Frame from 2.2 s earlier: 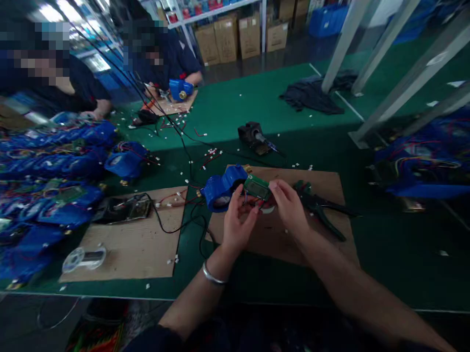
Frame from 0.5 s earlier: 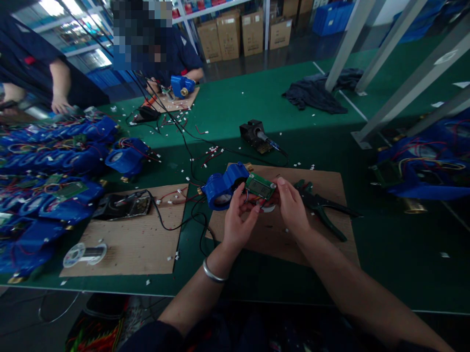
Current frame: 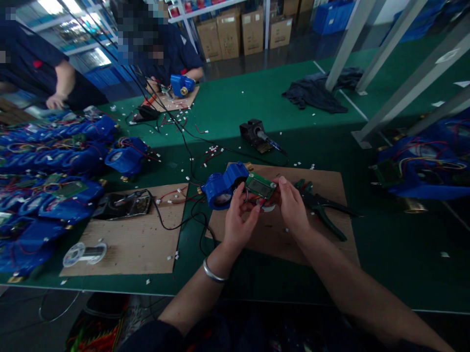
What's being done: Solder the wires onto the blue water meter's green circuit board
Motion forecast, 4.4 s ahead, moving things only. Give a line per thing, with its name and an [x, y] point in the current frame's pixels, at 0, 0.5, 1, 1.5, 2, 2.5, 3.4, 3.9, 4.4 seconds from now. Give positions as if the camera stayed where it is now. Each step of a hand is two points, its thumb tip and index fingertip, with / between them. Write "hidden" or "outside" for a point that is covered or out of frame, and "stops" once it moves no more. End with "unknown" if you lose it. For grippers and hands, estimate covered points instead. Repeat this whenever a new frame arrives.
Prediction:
blue water meter: [224, 186] [224, 186] [224, 186] [224, 186] [224, 186] [224, 186] [224, 186] [234, 190] [229, 185]
green circuit board: [259, 186] [259, 186] [260, 187] [259, 186] [258, 186] [257, 187] [251, 212] [265, 224] [276, 199]
left hand: [259, 207]/[245, 184] [259, 208]/[244, 184] [259, 207]/[244, 184] [259, 208]/[243, 185] [259, 207]/[238, 183] [257, 207]/[237, 184] [232, 222]/[228, 199] [237, 210]/[227, 178] [249, 187]/[242, 179]
right hand: [282, 179]/[270, 184] [278, 180]/[268, 187] [278, 180]/[269, 188] [278, 181]/[268, 188] [278, 181]/[267, 187] [274, 182]/[263, 181] [278, 193]/[266, 184] [315, 214]/[297, 197] [326, 237]/[313, 227]

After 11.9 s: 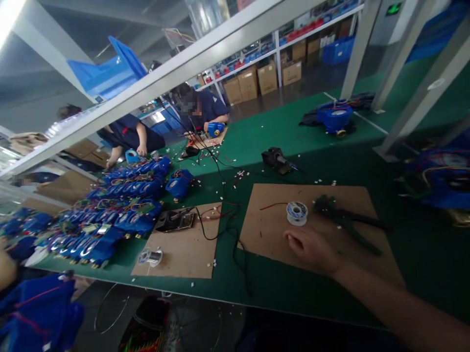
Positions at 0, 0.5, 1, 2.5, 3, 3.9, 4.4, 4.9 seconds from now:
green circuit board: hidden hidden [255, 190] [256, 197] [256, 197] [268, 203] [284, 211] [285, 204]
right hand: [291, 238]/[286, 241] [309, 240]/[303, 241] [309, 238]/[304, 240] [299, 242]/[294, 246] [304, 239]/[297, 243] [306, 239]/[299, 242] [290, 221]/[284, 222] [287, 208]/[285, 211]

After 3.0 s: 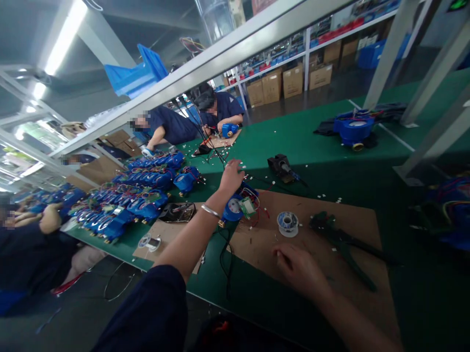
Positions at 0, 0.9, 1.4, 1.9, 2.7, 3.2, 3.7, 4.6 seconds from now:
blue water meter: [240, 204] [240, 204] [240, 204] [240, 204] [252, 213] stops
green circuit board: [248, 205] [255, 211] [265, 223] [268, 215] [281, 211] [281, 215] [284, 217] [280, 212]
left hand: [244, 172]/[245, 163] [253, 203]/[256, 196] [256, 221]/[253, 218] [234, 221]/[238, 211] [250, 217]/[240, 212] [264, 231]/[268, 225] [271, 218]/[276, 221] [264, 220]/[269, 216]
right hand: [280, 255]/[273, 257] [282, 255]/[275, 257] [266, 234]/[262, 234] [267, 220]/[266, 223] [286, 214]/[283, 203] [287, 218]/[284, 210] [293, 226]/[288, 217] [279, 215]/[282, 203]

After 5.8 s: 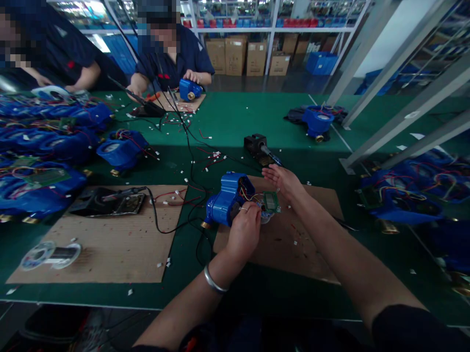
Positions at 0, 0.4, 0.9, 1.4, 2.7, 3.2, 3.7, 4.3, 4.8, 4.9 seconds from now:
blue-handled soldering iron: [272, 157] [270, 155] [288, 165] [286, 163] [299, 175] [302, 177] [310, 174] [300, 178] [312, 172] [312, 172]
right hand: [275, 164]/[271, 167] [275, 149]/[271, 151] [282, 162]/[283, 160] [283, 157]/[281, 161] [294, 172]/[293, 171] [295, 175]/[297, 174] [306, 167]/[304, 173] [292, 181]/[292, 176] [312, 171]/[310, 169] [312, 171]/[310, 169]

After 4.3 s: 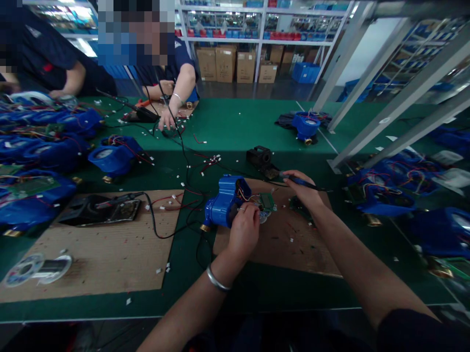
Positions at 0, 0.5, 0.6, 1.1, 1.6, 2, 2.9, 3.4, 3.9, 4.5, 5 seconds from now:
blue water meter: [226, 201] [226, 201] [226, 201] [226, 201] [226, 201] [226, 201] [216, 190] [215, 194] [213, 199] [221, 199] [236, 199]
green circuit board: [267, 200] [267, 200] [267, 200] [267, 200] [267, 200] [267, 200] [241, 195] hidden hidden hidden [233, 194]
blue-handled soldering iron: [293, 179] [304, 173] [304, 174] [291, 164] [284, 149] [255, 152] [267, 197] [256, 200] [259, 201] [274, 202] [273, 203]
solder spool with blue label: [264, 214] [264, 214] [264, 214] [264, 214] [264, 214] [264, 214] [253, 212] [248, 209] [247, 211] [259, 212] [265, 214]
left hand: [257, 212]/[262, 212] [256, 213]/[261, 212] [256, 213]/[261, 211] [253, 213]/[259, 214] [254, 214]/[260, 213] [249, 213]/[255, 213] [210, 193]/[199, 182] unknown
right hand: [287, 182]/[287, 177] [304, 171]/[302, 169] [304, 171]/[302, 169] [291, 163]/[289, 159] [280, 142]/[280, 136] [253, 154]/[257, 146] [257, 202]/[256, 187] [248, 204]/[247, 190] [250, 207]/[250, 192] [267, 209]/[263, 195] [264, 211]/[265, 193]

